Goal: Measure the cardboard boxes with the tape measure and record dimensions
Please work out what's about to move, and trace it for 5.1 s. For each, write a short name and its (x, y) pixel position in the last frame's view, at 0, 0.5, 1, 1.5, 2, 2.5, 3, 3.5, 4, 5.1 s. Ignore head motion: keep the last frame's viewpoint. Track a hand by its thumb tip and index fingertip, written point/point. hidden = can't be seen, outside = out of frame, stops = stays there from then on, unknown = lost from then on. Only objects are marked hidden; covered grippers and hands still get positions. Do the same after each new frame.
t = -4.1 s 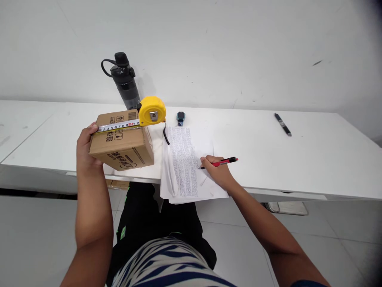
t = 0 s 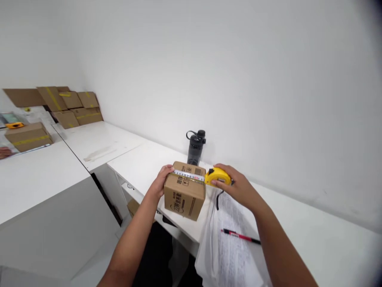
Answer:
small brown cardboard box with yellow tape: (185, 191) (190, 191) (190, 192) (192, 192) (192, 192) (192, 192) (192, 192) (192, 192) (192, 192) (170, 188)
yellow tape measure: (218, 177) (225, 179) (219, 177) (217, 193) (192, 207) (188, 200) (196, 190) (183, 218) (185, 211) (256, 200)
left hand: (175, 169)/(172, 167) (173, 168)/(170, 166) (174, 167)/(171, 171) (187, 155)/(183, 158) (206, 158)/(205, 164) (207, 170)/(202, 174) (206, 170)/(202, 174) (206, 170)/(200, 175) (205, 161)/(203, 167) (174, 199)/(176, 169)
right hand: (213, 180)/(213, 168) (221, 180)/(218, 169) (215, 182)/(213, 169) (218, 191)/(210, 180) (191, 219)/(189, 198) (184, 212)/(191, 182) (191, 199)/(206, 173) (177, 239)/(189, 193) (184, 226)/(190, 188) (245, 202)/(271, 190)

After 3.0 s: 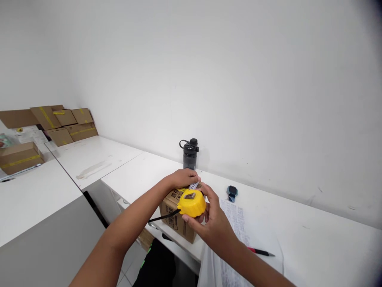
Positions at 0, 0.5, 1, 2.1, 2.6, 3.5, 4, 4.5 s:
small brown cardboard box with yellow tape: (176, 214) (176, 214) (176, 214) (165, 203) (146, 214) (146, 214) (164, 206) (167, 205)
yellow tape measure: (192, 203) (179, 236) (181, 228) (250, 211) (158, 208) (199, 191) (195, 191) (195, 188)
left hand: (201, 180)/(197, 185) (201, 180)/(195, 186) (199, 171)/(197, 177) (170, 214)/(170, 182) (135, 205)/(136, 189) (137, 186)/(135, 198) (155, 189)/(152, 182) (153, 186)/(150, 181)
right hand: (186, 214)/(199, 184) (173, 263)/(182, 208) (181, 246)/(183, 202) (239, 214)/(264, 198) (162, 217)/(154, 194) (209, 197)/(205, 183) (199, 194)/(191, 183) (203, 197)/(191, 177)

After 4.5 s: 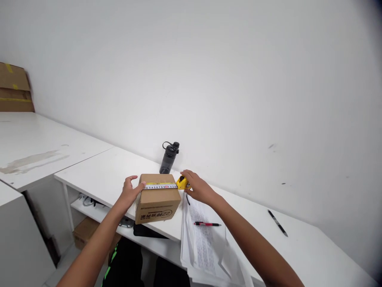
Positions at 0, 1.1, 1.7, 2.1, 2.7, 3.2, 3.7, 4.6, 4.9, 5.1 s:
yellow tape measure: (183, 183) (183, 184) (186, 177) (206, 207) (207, 213) (202, 197) (202, 199) (204, 201) stops
red and black pen: (207, 224) (207, 224) (207, 224) (208, 222) (208, 219) (218, 206) (230, 224) stops
left hand: (144, 181)/(136, 178) (143, 182)/(138, 181) (144, 182)/(138, 177) (198, 228)/(186, 199) (212, 217)/(206, 208) (207, 199)/(203, 197) (206, 202)/(195, 196) (203, 198)/(205, 194) stops
right hand: (188, 190)/(179, 174) (187, 191)/(182, 176) (191, 182)/(183, 172) (203, 211)/(204, 191) (215, 219)/(211, 212) (222, 207)/(221, 210) (214, 209)/(215, 220) (212, 211)/(218, 223) (212, 211)/(220, 223) (213, 212)/(221, 223)

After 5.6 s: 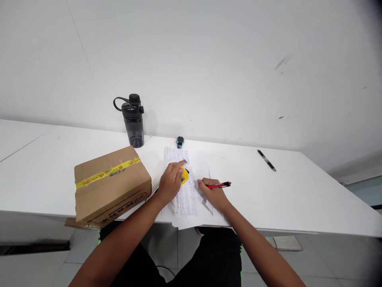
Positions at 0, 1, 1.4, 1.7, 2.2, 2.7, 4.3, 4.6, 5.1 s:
yellow tape measure: (184, 175) (183, 175) (183, 174) (183, 174) (183, 175) (183, 174) hidden hidden (145, 160)
red and black pen: (215, 186) (215, 186) (216, 186) (215, 186) (216, 187) (210, 190) (200, 201) stops
right hand: (197, 181)/(209, 190) (197, 181)/(209, 190) (198, 181)/(209, 190) (197, 180)/(208, 190) (197, 179)/(203, 190) (200, 178)/(199, 176) unknown

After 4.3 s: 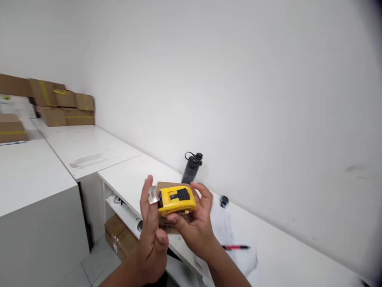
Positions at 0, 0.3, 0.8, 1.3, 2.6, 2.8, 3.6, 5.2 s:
small brown cardboard box with yellow tape: (169, 220) (169, 220) (169, 220) (169, 220) (169, 220) (169, 220) (169, 220) (185, 211)
yellow tape measure: (177, 200) (185, 205) (209, 191) (205, 188) (205, 190) (203, 208) (165, 235) (267, 197)
left hand: (158, 232)/(155, 190) (152, 196)/(165, 203) (158, 187)/(151, 197) (169, 192)/(159, 198) (161, 193)/(155, 201) (161, 173)/(159, 179) (184, 183)/(181, 187) (198, 230)/(194, 193)
right hand: (170, 215)/(190, 183) (193, 210)/(190, 200) (210, 195)/(206, 179) (210, 193)/(203, 182) (206, 194)/(203, 184) (206, 206)/(205, 193) (166, 234)/(168, 232) (270, 206)/(297, 194)

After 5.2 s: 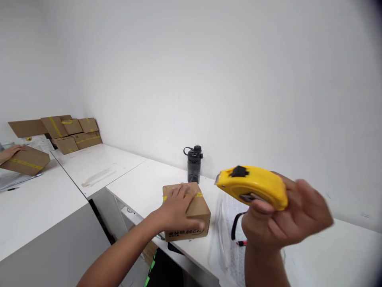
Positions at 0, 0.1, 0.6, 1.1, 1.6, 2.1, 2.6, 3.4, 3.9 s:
small brown cardboard box with yellow tape: (187, 212) (182, 211) (178, 215) (189, 213) stops
yellow tape measure: (252, 187) (276, 192) (231, 165) (192, 189) (199, 195) (221, 192) (215, 191) (224, 191) (219, 193)
left hand: (200, 232)/(194, 192) (188, 232)/(186, 191) (172, 233)/(160, 200) (164, 185)/(170, 196) (175, 193)/(168, 201) (163, 190)/(157, 198) (176, 193)/(164, 203) stops
right hand: (257, 198)/(287, 177) (299, 206)/(333, 184) (234, 160)/(244, 157) (189, 199)/(199, 171) (197, 206)/(196, 175) (218, 197)/(211, 183) (214, 196)/(206, 184) (223, 194)/(215, 183) (218, 196)/(210, 184)

